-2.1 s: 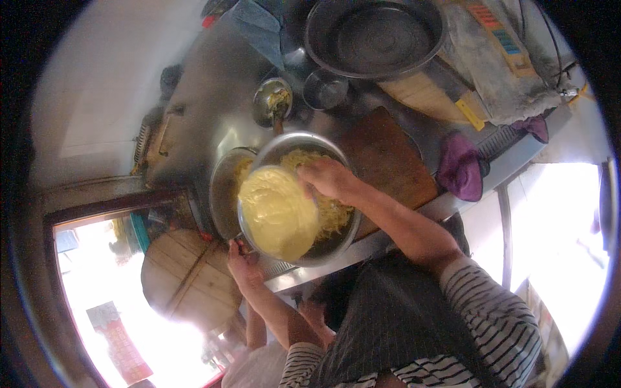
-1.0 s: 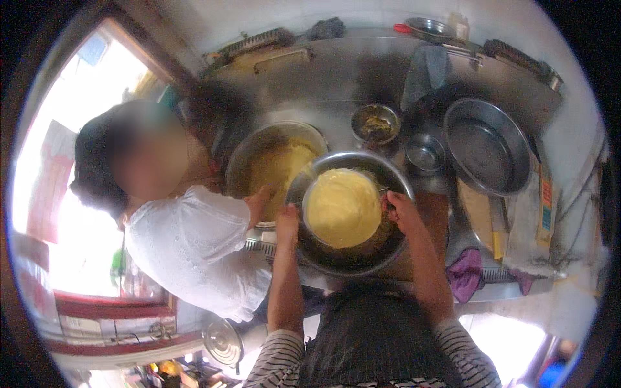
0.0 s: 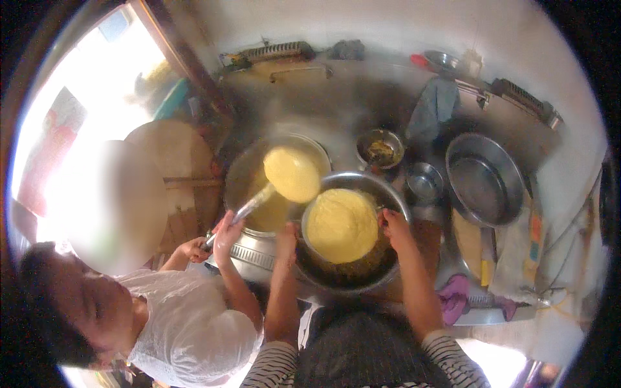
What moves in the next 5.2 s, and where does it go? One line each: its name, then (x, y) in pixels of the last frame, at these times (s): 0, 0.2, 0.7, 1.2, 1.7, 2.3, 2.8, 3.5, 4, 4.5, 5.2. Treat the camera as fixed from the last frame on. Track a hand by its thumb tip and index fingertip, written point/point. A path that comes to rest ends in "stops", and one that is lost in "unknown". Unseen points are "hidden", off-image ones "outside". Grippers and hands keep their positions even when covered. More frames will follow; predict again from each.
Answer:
two-handled metal colander of yellow batter: (341, 226) (332, 226) (332, 233) (331, 229) (327, 229) (343, 223) (345, 228) (328, 223) (323, 226) (326, 226) (349, 223)
left hand: (290, 223)/(296, 228) (281, 224)/(287, 228) (279, 233)/(286, 235) (284, 239)/(282, 233) (274, 230)/(280, 234) (281, 215)/(287, 222) (293, 223)/(297, 229) (278, 227)/(282, 231) (273, 233)/(278, 235) (274, 230)/(279, 233) (284, 218)/(289, 221)
right hand: (385, 209)/(381, 217) (377, 207)/(372, 216) (374, 213)/(370, 220) (374, 211)/(368, 220) (373, 212)/(368, 220) (398, 211)/(389, 219) (391, 213)/(385, 221) (369, 203)/(365, 212) (366, 206)/(362, 214) (369, 208)/(364, 216) (401, 206)/(393, 216)

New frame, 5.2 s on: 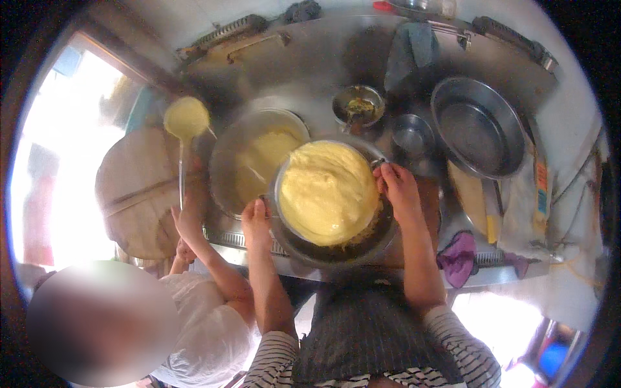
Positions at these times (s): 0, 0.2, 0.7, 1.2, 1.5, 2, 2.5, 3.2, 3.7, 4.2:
two-handled metal colander of yellow batter: (327, 193) (314, 193) (325, 192) (311, 189) (314, 187) (319, 183) stops
left hand: (260, 200)/(266, 202) (257, 198)/(263, 203) (262, 197)/(266, 201) (257, 186)/(261, 192) (258, 188)/(261, 194) (270, 185)/(272, 190) (251, 176)/(256, 179) (268, 190)/(267, 189) (274, 184)/(276, 187) (274, 184)/(274, 190)
right hand: (382, 166)/(376, 178) (361, 171)/(358, 181) (378, 170)/(371, 182) (359, 174)/(354, 184) (360, 171)/(353, 186) (355, 172)/(354, 180) (386, 168)/(373, 185) (361, 170)/(353, 184) (363, 166)/(355, 182) (358, 163)/(353, 178)

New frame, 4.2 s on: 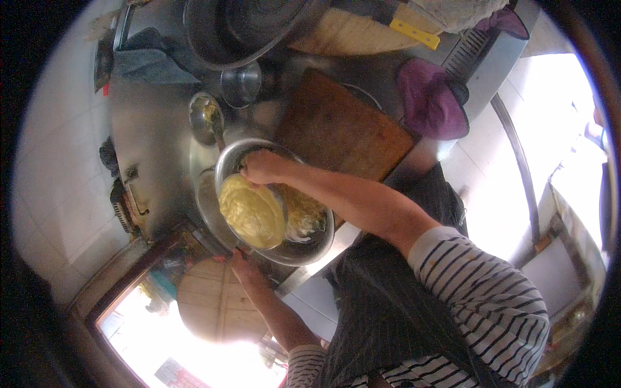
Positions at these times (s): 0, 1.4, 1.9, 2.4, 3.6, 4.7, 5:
two-handled metal colander of yellow batter: (252, 211) (245, 221) (260, 207) (254, 211) (256, 209) (244, 226) (245, 220)
left hand: (236, 250)/(244, 248) (232, 262)/(238, 261) (252, 246)/(254, 247) (241, 245)/(247, 244) (240, 246)/(245, 242) (223, 266)/(229, 264) (232, 257)/(234, 256)
right hand: (242, 177)/(257, 185) (233, 182)/(247, 189) (250, 171)/(261, 183) (245, 168)/(258, 180) (247, 171)/(259, 170) (231, 188)/(246, 199) (239, 183)/(246, 191)

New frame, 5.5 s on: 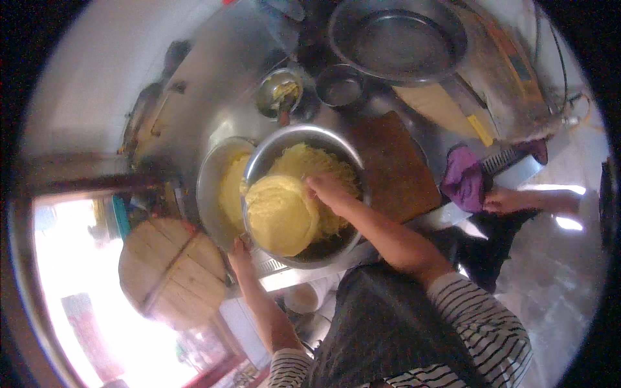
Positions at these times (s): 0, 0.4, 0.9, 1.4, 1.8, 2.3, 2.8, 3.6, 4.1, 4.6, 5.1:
two-handled metal colander of yellow batter: (281, 215) (286, 210) (286, 212) (282, 210) (287, 208) (288, 210) (290, 205) (289, 205) (288, 209) stops
left hand: (241, 244)/(244, 248) (242, 238)/(253, 245) (245, 236)/(254, 238) (240, 231)/(249, 232) (248, 231)/(259, 232) (250, 232)/(260, 235) (250, 227)/(258, 230) (245, 230)/(253, 231) (244, 231)/(252, 232) (249, 237)/(249, 237) (255, 235)/(254, 233)
right hand: (305, 183)/(307, 197) (309, 174)/(310, 184) (316, 174)/(319, 181) (311, 172)/(314, 181) (316, 170)/(319, 179) (318, 169)/(320, 179) (320, 162)/(323, 171) (318, 165)/(322, 172) (318, 166)/(323, 173) (314, 173)/(318, 179) (317, 171)/(321, 180)

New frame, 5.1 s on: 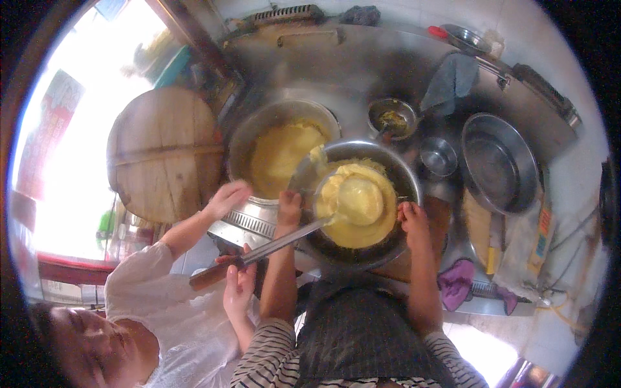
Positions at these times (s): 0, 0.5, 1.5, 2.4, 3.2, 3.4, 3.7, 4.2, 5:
long-handled metal ladle: (351, 204) (351, 204) (357, 200) (337, 219) (350, 197) (343, 184) (354, 190) (353, 201) (354, 199)
left hand: (297, 196)/(296, 194) (301, 185)/(304, 187) (319, 232)/(318, 239) (302, 263)/(302, 261) (328, 253)/(329, 250) (323, 246)/(328, 248) (327, 243)/(330, 244) (331, 243)/(335, 244) (334, 245)/(336, 241)
right hand: (406, 201)/(400, 209) (410, 200)/(403, 207) (394, 191)/(388, 197) (378, 186)/(371, 193) (391, 188)/(384, 196) (392, 188)/(385, 197) (392, 189)/(383, 200) (391, 185)/(381, 191) (394, 187)/(388, 196)

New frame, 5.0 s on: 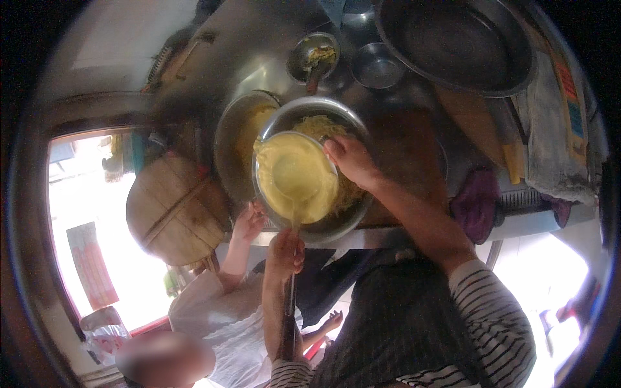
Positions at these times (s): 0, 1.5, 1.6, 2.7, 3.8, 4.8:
two-handled metal colander of yellow batter: (296, 178) (303, 170) (300, 172) (289, 170) (272, 168) (275, 168)
long-handled metal ladle: (295, 180) (282, 178) (289, 181) (284, 166) (265, 178) (258, 179)
left hand: (292, 237)/(294, 231) (283, 251)/(283, 231) (286, 252)/(288, 236) (261, 212)/(278, 212) (271, 225)/(281, 223) (266, 221)/(273, 213)
right hand: (330, 143)/(333, 154) (334, 129)/(337, 136) (331, 130)/(335, 138) (309, 127)/(318, 131) (287, 118)/(298, 119) (282, 121)/(292, 123)

